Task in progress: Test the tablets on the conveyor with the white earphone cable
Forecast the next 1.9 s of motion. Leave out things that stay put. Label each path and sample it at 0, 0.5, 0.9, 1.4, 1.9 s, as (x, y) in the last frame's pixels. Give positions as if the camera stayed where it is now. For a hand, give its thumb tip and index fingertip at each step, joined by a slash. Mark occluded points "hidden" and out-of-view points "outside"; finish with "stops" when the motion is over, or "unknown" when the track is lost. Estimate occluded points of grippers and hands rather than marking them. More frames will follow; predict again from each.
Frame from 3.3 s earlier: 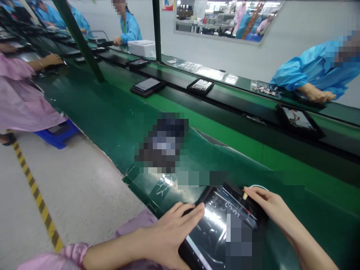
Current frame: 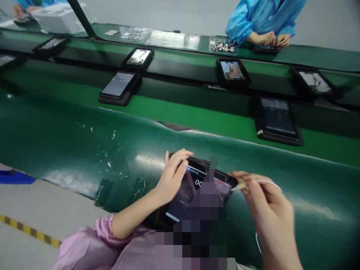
black tablet: (196, 199) (203, 218) (198, 229) (201, 228) (183, 201)
white earphone cable: (264, 183) (270, 206) (279, 242) (280, 223) (234, 196)
black foam tray: (188, 206) (186, 185) stops
left hand: (184, 159)/(193, 163) (169, 195)/(190, 193) (167, 210)/(193, 210) (183, 196)/(198, 199) (184, 149)/(188, 149)

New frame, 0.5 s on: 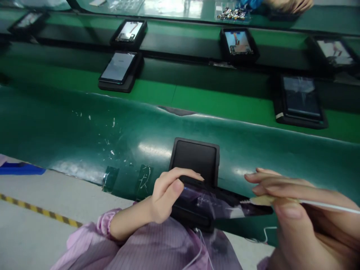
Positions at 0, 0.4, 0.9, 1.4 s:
black tablet: (217, 202) (213, 214) (215, 212) (191, 186)
white earphone cable: (288, 189) (304, 225) (301, 205) (244, 180)
left hand: (178, 180)/(200, 178) (177, 196)/(205, 195) (193, 181)/(210, 184) (189, 134)/(193, 135)

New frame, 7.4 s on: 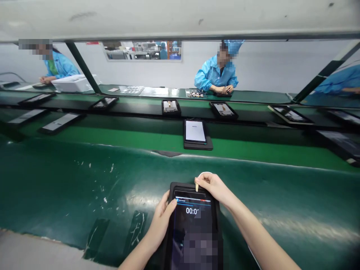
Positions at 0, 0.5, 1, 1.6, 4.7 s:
black tablet: (192, 231) (186, 197) (170, 131) (175, 132) (175, 132)
black tablet: (195, 131) (195, 131) (195, 131) (216, 133) (186, 215)
white earphone cable: (205, 175) (243, 176) (246, 176) (247, 149) (234, 195)
black foam tray: (193, 229) (185, 198) (170, 135) (175, 135) (175, 135)
black foam tray: (198, 137) (198, 137) (198, 137) (219, 141) (189, 220)
left hand: (178, 197)/(180, 189) (180, 160)/(178, 159) (171, 107)/(170, 107) (208, 136)/(206, 136) (177, 259)/(167, 207)
right hand: (191, 178)/(200, 188) (231, 135)/(228, 143) (233, 139)/(231, 147) (236, 137)/(232, 140) (220, 193)/(225, 198)

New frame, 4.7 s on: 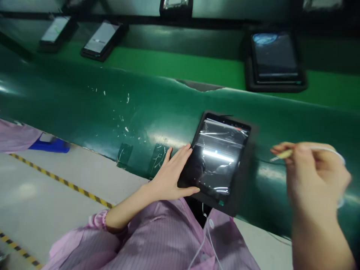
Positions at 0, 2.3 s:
black tablet: (217, 157) (261, 212)
black foam tray: (220, 164) (219, 145)
left hand: (198, 188)/(194, 146) (200, 168)/(213, 181)

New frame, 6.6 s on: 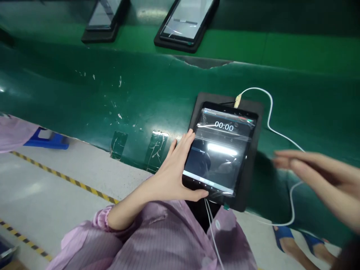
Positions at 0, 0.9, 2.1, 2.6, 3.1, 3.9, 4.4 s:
black tablet: (219, 152) (220, 153) (264, 122) outside outside stops
black tablet on foam tray: (184, 19) (184, 19) (184, 19) (184, 19) (267, 1) (336, 41) (282, 118)
white earphone cable: (278, 133) (279, 91) hidden outside outside outside outside
black foam tray: (223, 154) (224, 151) (263, 127) outside outside stops
left hand: (208, 195)/(196, 129) (206, 199)/(194, 137) (230, 169)/(234, 108) (333, 59)/(338, 18) (243, 37)/(251, 31) (300, 40)/(294, 28) (224, 116)/(217, 104)

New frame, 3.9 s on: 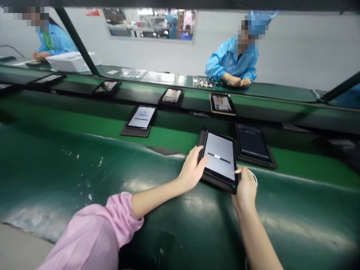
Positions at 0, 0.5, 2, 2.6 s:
black tablet on foam tray: (219, 157) (212, 198) stops
black tablet on foam tray: (140, 119) (140, 119) (160, 120) (159, 120)
white earphone cable: (254, 178) outside (260, 231) outside
left hand: (204, 157)/(203, 147) (172, 202)/(169, 189) (149, 125)/(152, 127) (150, 125)/(153, 125)
right hand: (242, 165)/(236, 173) (229, 266)/(223, 269) (239, 218)/(233, 224) (234, 245)/(228, 251)

